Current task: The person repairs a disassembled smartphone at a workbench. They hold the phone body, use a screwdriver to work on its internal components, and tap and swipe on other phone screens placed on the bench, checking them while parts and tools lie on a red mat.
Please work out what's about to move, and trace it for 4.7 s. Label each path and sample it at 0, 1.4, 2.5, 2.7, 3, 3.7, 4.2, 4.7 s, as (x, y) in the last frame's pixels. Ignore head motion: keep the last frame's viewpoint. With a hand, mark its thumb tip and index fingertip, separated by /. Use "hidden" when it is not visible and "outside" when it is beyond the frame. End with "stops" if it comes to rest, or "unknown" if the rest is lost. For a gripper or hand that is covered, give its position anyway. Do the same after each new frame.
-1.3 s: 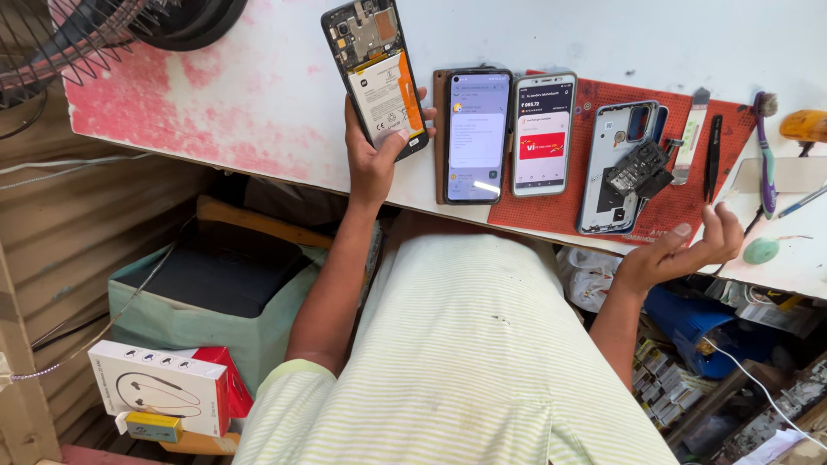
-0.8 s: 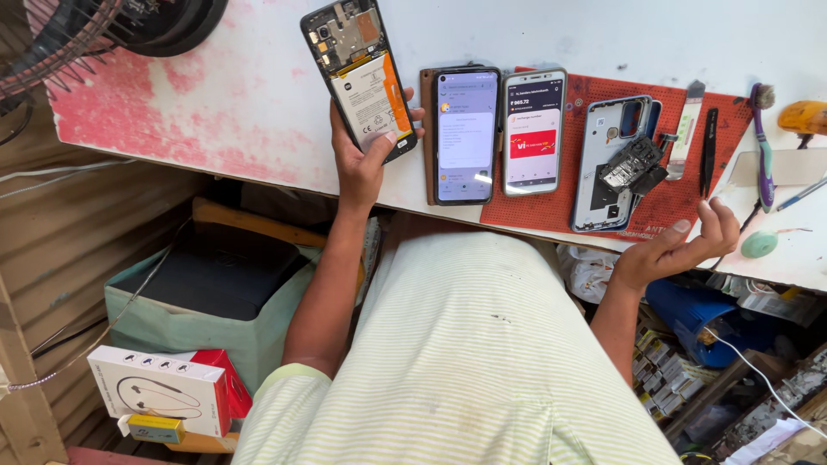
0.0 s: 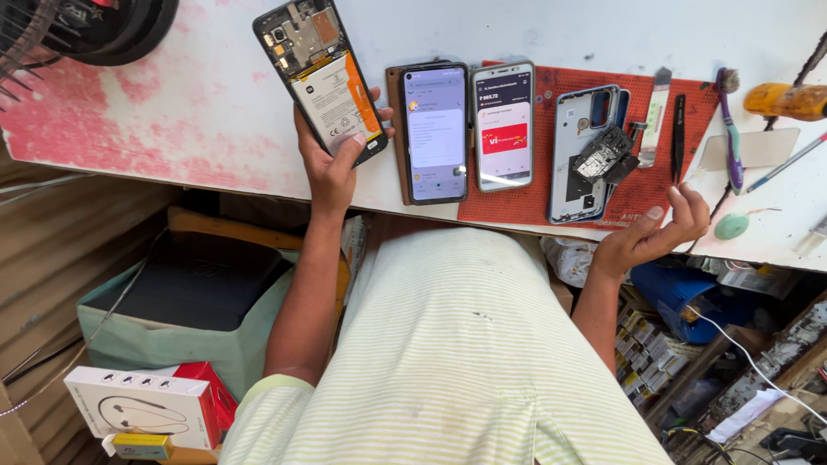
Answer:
opened phone body with exposed battery: (322, 83) (332, 104) (393, 108) (414, 112) (432, 125) (469, 143) (278, 228) (178, 309)
left hand: (363, 124)/(320, 52) (371, 143)/(330, 75) (424, 149)/(391, 85) (444, 152)/(412, 90) (460, 161)/(430, 101) (497, 178)/(470, 114) (315, 266)/(281, 215) (209, 350)/(184, 300)
right hand: (672, 194)/(686, 170) (667, 203)/(676, 181) (702, 200)/(711, 179) (715, 204)/(725, 183) (726, 214)/(734, 193) (763, 228)/(771, 211) (487, 280)/(486, 253) (316, 372)/(320, 345)

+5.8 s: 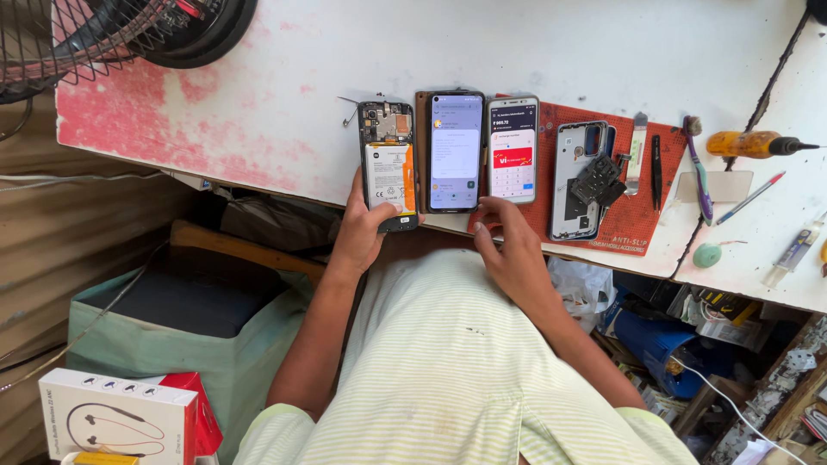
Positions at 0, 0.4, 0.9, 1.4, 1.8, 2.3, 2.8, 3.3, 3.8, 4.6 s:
opened phone body with exposed battery: (389, 165) (387, 175) (371, 183) (359, 176) (371, 160) (371, 159) (460, 117) (456, 107) (465, 136) (476, 168)
smartphone in brown flip case: (454, 151) (454, 151) (454, 151) (454, 151) (454, 151) (449, 148) (621, 76) outside outside outside
white smartphone: (513, 150) (513, 150) (513, 150) (513, 150) (513, 150) (513, 150) (513, 150) (513, 150) (544, 141) (601, 179)
left hand: (396, 207)/(386, 155) (394, 214)/(385, 161) (378, 227)/(369, 173) (365, 219)/(359, 168) (378, 203)/(374, 152) (386, 196)/(372, 148) (484, 174)/(462, 108) (478, 157)/(461, 97) (480, 179)/(467, 123) (497, 210)/(480, 154)
right hand: (480, 228)/(485, 205) (497, 206)/(495, 195) (497, 190)/(494, 168) (508, 173)/(500, 159) (460, 223)/(469, 202) (496, 208)/(478, 194) (649, 161)/(637, 146) outside (549, 163)/(588, 114) (584, 218)/(611, 140)

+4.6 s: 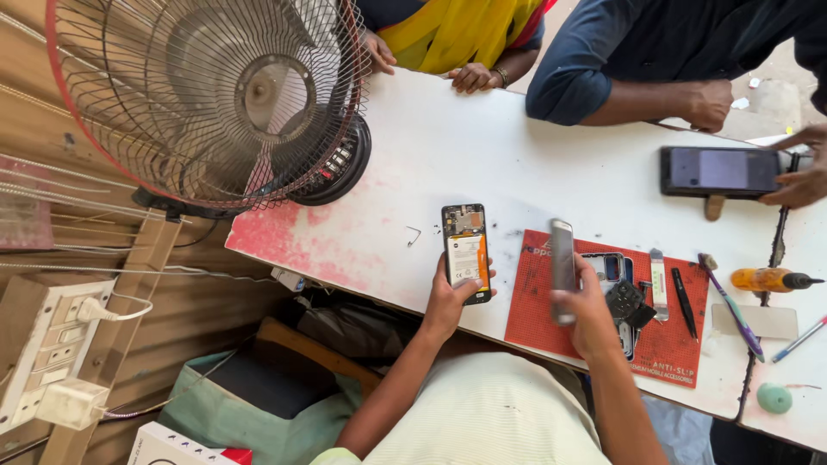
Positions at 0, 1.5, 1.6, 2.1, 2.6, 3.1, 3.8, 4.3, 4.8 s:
opened phone body with exposed battery: (467, 253) outside outside outside outside outside outside outside outside
white smartphone: (562, 270) (788, 279) (781, 277) (784, 266) (780, 252) (787, 232) (772, 241) (773, 248) (774, 235)
left hand: (479, 281)/(470, 245) outside outside outside outside outside outside outside outside
right hand: (547, 295)/(571, 245) outside outside outside outside outside outside outside outside

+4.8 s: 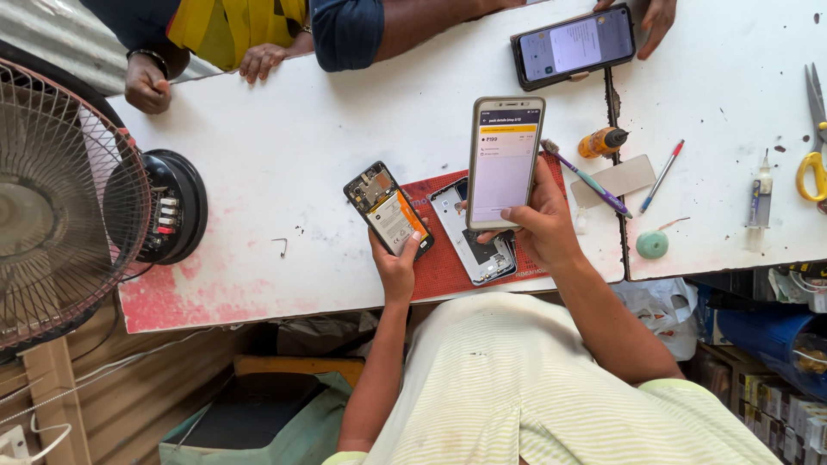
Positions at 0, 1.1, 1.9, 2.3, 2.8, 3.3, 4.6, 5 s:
opened phone body with exposed battery: (388, 213) (395, 211) (393, 210) (396, 209) (398, 209) (400, 213) (394, 194) (393, 197)
white smartphone: (505, 163) (509, 166) (516, 167) (517, 168) (512, 168) (511, 175) (538, 172) (554, 179)
right hand: (508, 211)/(509, 149) (531, 204)/(512, 151) (524, 211)/(518, 146) (523, 201)/(517, 147) (533, 228)/(516, 148) (534, 212)/(513, 161) (575, 160)/(546, 147) (583, 164)/(574, 152)

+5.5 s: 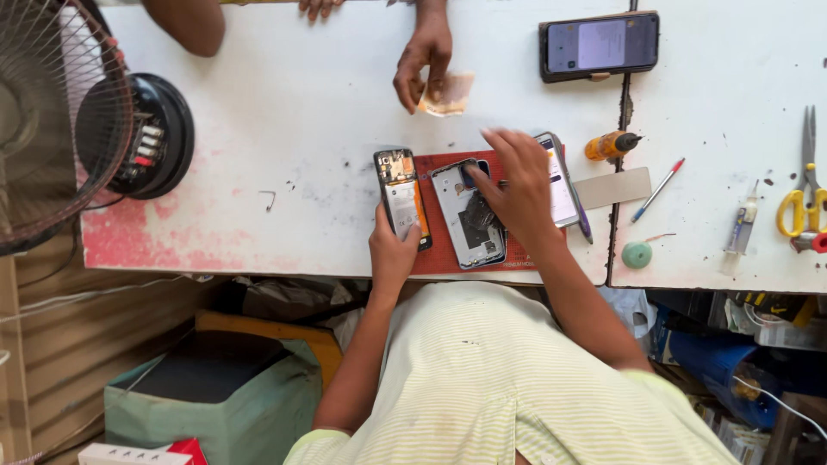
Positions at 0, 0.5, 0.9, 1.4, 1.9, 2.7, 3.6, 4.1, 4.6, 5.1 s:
opened phone body with exposed battery: (403, 199) (431, 201) (401, 185) stops
white smartphone: (560, 181) (560, 181) (560, 181) (560, 181) (560, 181) (560, 181) (562, 165) (538, 173) (476, 172) (472, 166)
orange banknote: (447, 94) (502, 104) (546, 273) (519, 290) hidden hidden hidden hidden hidden hidden
wooden cash drawer: hidden hidden hidden hidden (436, 281) (422, 271) hidden hidden hidden hidden
left hand: (415, 223)/(394, 200) (444, 233)/(416, 212) (552, 279)/(520, 244) (521, 268)/(498, 272) (476, 325)/(447, 287) (461, 269)/(461, 298) (441, 235)/(437, 258) (459, 159)/(473, 143) (428, 125)/(450, 113) (422, 124)/(445, 114)
right hand: (472, 168)/(487, 132) (501, 124)/(500, 111) (562, 254)/(562, 246) (622, 276)/(616, 271) (617, 281)/(609, 277) (612, 238)/(605, 236) (553, 219)/(608, 163) (510, 223)/(553, 161) (480, 219)/(493, 160) (496, 212)/(494, 157)

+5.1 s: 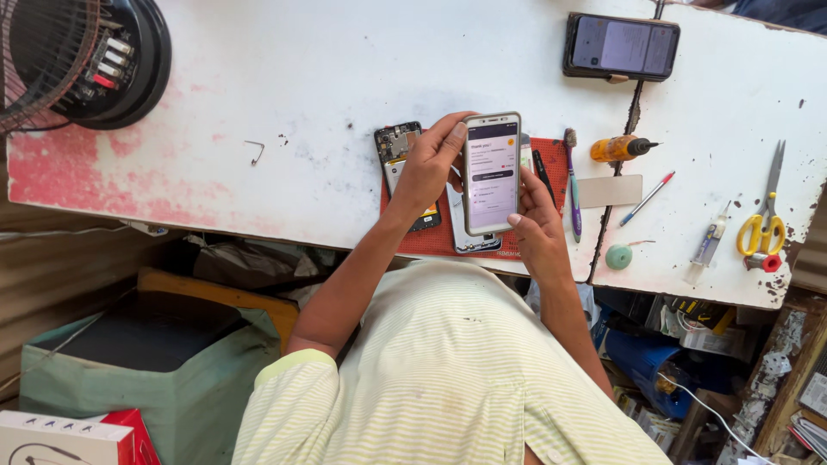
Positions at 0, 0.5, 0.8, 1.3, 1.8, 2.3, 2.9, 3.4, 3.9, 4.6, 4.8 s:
opened phone body with exposed battery: (401, 171) (401, 171) (401, 171) (401, 171) (399, 180) (401, 196) (436, 233) (452, 238) (462, 247) stops
white smartphone: (492, 173) (412, 99) (284, 32) (291, 2) (291, 2) (291, 2) (291, 2) (291, 2) hidden hidden hidden
black motherboard cover plate: (507, 189) (484, 195) (480, 194) (473, 196) (482, 197) (490, 200) (505, 184) (490, 239) (478, 205) stops
left hand: (461, 127)/(481, 120) (359, 72)/(375, 63) (237, 40)/(230, 29) (358, 130)/(325, 98) (418, 177)/(373, 124) (411, 182)/(384, 141) (449, 213)/(436, 161) (435, 181)/(459, 172) (456, 192)/(481, 174) (456, 197)/(482, 170) (458, 199)/(485, 172)
right hand: (513, 222)/(516, 168) (510, 202)/(506, 172) (509, 205)/(503, 181) (498, 207)/(503, 183) (478, 208)/(498, 166) (502, 198)/(512, 172) (533, 211)/(532, 194) (518, 236)/(519, 214) (490, 202)/(489, 182) (498, 195)/(500, 180) (501, 187)/(503, 176)

